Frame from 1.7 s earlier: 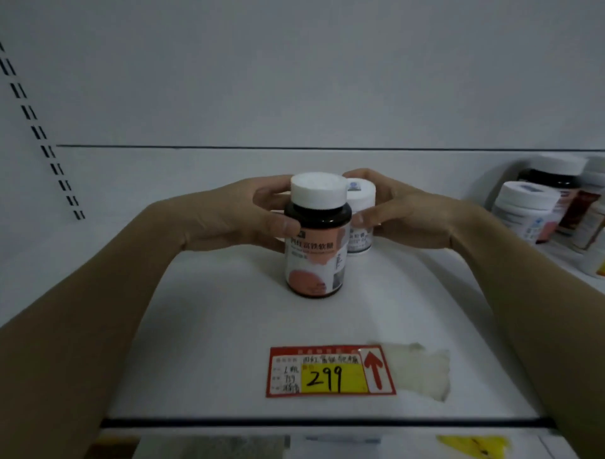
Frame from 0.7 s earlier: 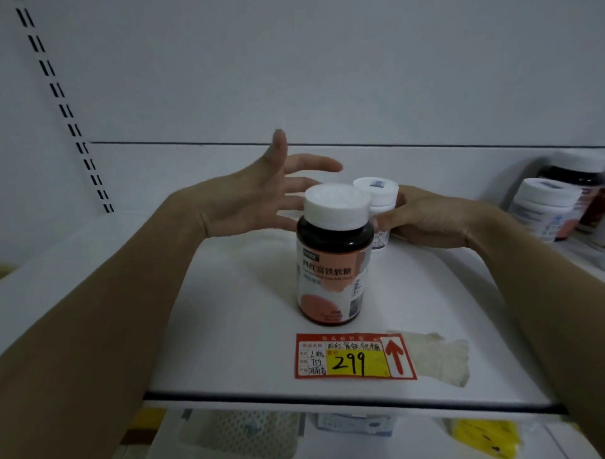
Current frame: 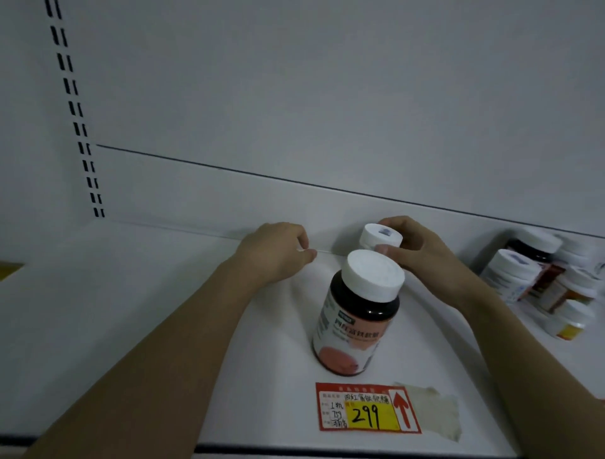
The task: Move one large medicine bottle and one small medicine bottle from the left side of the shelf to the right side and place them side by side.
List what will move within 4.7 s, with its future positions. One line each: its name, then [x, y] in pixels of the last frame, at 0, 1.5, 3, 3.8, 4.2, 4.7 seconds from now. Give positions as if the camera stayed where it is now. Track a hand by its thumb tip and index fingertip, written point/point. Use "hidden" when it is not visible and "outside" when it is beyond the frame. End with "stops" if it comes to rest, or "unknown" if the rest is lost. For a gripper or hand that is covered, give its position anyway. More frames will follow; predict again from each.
wide white medicine bottle: [379, 242] outside [603, 357] stops
wide white medicine bottle: [510, 275] [510, 275] [510, 275] [515, 282] [515, 280] outside
small white bottle with yellow label: [569, 320] [569, 320] [576, 319] [582, 328] [591, 329] outside
left hand: [316, 247]/[306, 242] [531, 354]/[481, 315] [510, 332]/[469, 304] [527, 288]/[490, 260] [532, 287]/[496, 267] outside
right hand: [375, 248]/[374, 229] outside outside/[601, 309] [598, 322]/[594, 312] [603, 322]/[603, 313] outside

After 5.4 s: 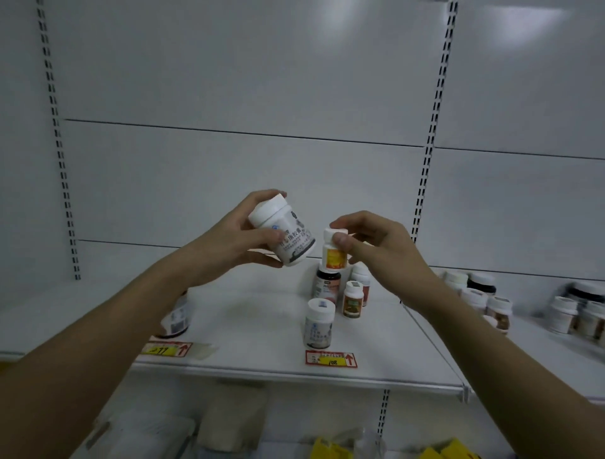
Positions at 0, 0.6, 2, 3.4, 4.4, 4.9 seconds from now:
wide white medicine bottle: [283, 230] [227, 282] [191, 315] [199, 316] hidden hidden
small white bottle with yellow label: [335, 249] [290, 320] [242, 326] [242, 325] outside outside
left hand: [282, 237]/[288, 197] [230, 279]/[232, 250] [187, 299]/[207, 278] [213, 270]/[222, 253] outside/[601, 374] outside
right hand: [337, 233]/[332, 227] [290, 302]/[286, 298] [243, 319]/[242, 314] [244, 313]/[244, 309] outside outside

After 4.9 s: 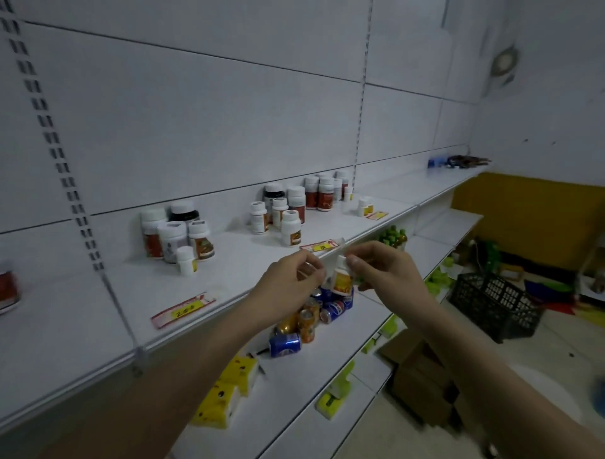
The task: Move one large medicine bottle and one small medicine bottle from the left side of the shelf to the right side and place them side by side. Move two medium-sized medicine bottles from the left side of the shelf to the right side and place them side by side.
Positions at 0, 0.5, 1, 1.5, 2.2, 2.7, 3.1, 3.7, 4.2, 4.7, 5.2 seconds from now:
small white bottle with yellow label: [344, 275] [385, 209] [370, 192] [381, 197] [377, 202] [374, 202] [372, 203] [398, 195] hidden hidden hidden
left hand: [324, 269]/[326, 266] [372, 217]/[366, 217] [363, 215]/[353, 218] [349, 216]/[341, 215] [348, 217]/[334, 214] [347, 217]/[334, 214] [347, 217]/[334, 214] [354, 209]/[347, 208] [263, 292]/[252, 295] outside outside
right hand: [350, 257]/[343, 255] [387, 194]/[384, 194] [372, 182]/[371, 182] [381, 189]/[382, 189] [377, 199]/[377, 194] [373, 200]/[375, 195] [372, 201]/[372, 196] [386, 178]/[387, 182] [289, 259]/[294, 267] [34, 458]/outside outside

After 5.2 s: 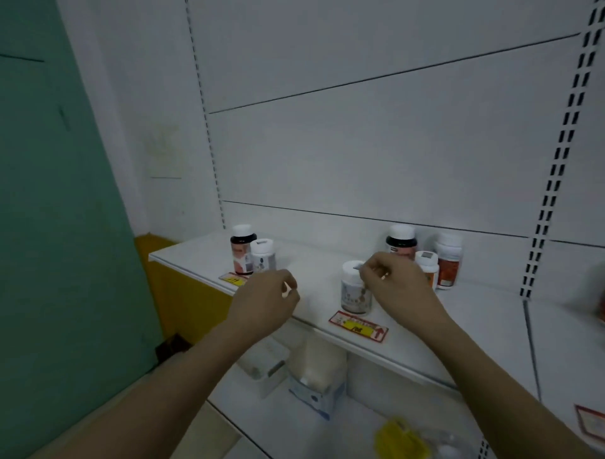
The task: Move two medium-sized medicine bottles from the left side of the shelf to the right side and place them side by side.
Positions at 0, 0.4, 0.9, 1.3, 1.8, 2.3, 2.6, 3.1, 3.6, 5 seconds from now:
dark bottle with pink label: [401, 243] [401, 243] [405, 253] [403, 237] [398, 245] [402, 248] [402, 248] [403, 249] [360, 203] [259, 228]
white bottle with orange and green label: [426, 269] [426, 269] [420, 271] [433, 256] [444, 263] [437, 267] [431, 265] [434, 266] [415, 226] [296, 254]
left hand: [297, 286]/[296, 283] [350, 244]/[352, 241] [407, 266]/[402, 245] [404, 247]/[397, 227] [402, 248]/[401, 234] [401, 240]/[408, 235] [402, 242]/[409, 236] [403, 243]/[409, 236] [363, 207]/[360, 188] [257, 241]/[265, 228]
right hand: [363, 269]/[361, 278] [438, 236]/[436, 241] [409, 271]/[417, 256] [431, 253]/[433, 245] [436, 246]/[439, 247] [440, 241]/[432, 243] [434, 242]/[424, 242] [437, 241]/[428, 242] [415, 201]/[414, 202] [293, 242]/[298, 239]

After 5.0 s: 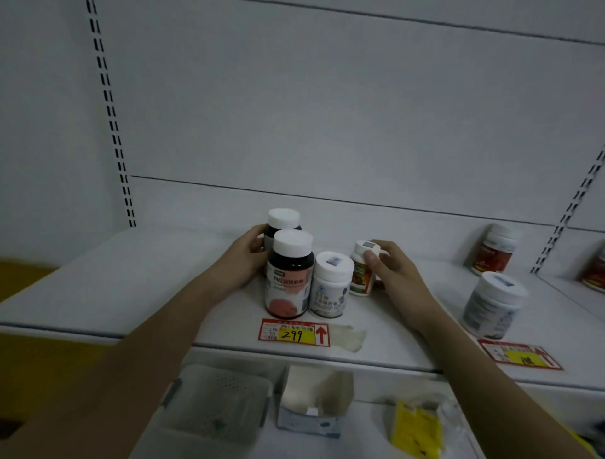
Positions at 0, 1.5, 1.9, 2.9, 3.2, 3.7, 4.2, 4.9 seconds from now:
dark bottle with pink label: [281, 230] [298, 235] stops
white bottle with orange and green label: [363, 268] [428, 226] outside outside outside outside outside outside
left hand: [276, 253]/[281, 229] [339, 151]/[353, 138] [584, 209]/[577, 198] outside outside outside outside outside
right hand: [368, 251]/[362, 245] [438, 204]/[425, 198] outside outside outside outside outside outside

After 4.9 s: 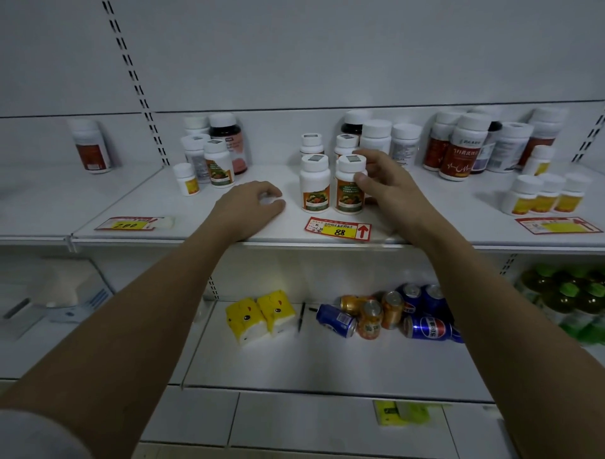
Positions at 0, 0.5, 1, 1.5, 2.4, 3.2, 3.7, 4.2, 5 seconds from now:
white bottle with orange and green label: [350, 184] [349, 183] [300, 184] hidden hidden hidden hidden hidden hidden
white bottle with red label: [91, 146] [91, 146] [91, 146] [91, 146] [88, 145] [68, 151] outside [49, 95] [113, 157]
left hand: [282, 199]/[281, 193] [276, 197]/[279, 192] [254, 209]/[263, 207] outside outside [49, 153]/[63, 145] outside [21, 89]/[34, 83] [100, 153]/[108, 146]
right hand: [357, 175]/[352, 152] [357, 168]/[354, 154] [281, 165]/[280, 165] outside [66, 160]/[97, 153] [54, 166]/[70, 160] [52, 164]/[67, 159] [148, 109]/[155, 114] [158, 134]/[180, 123]

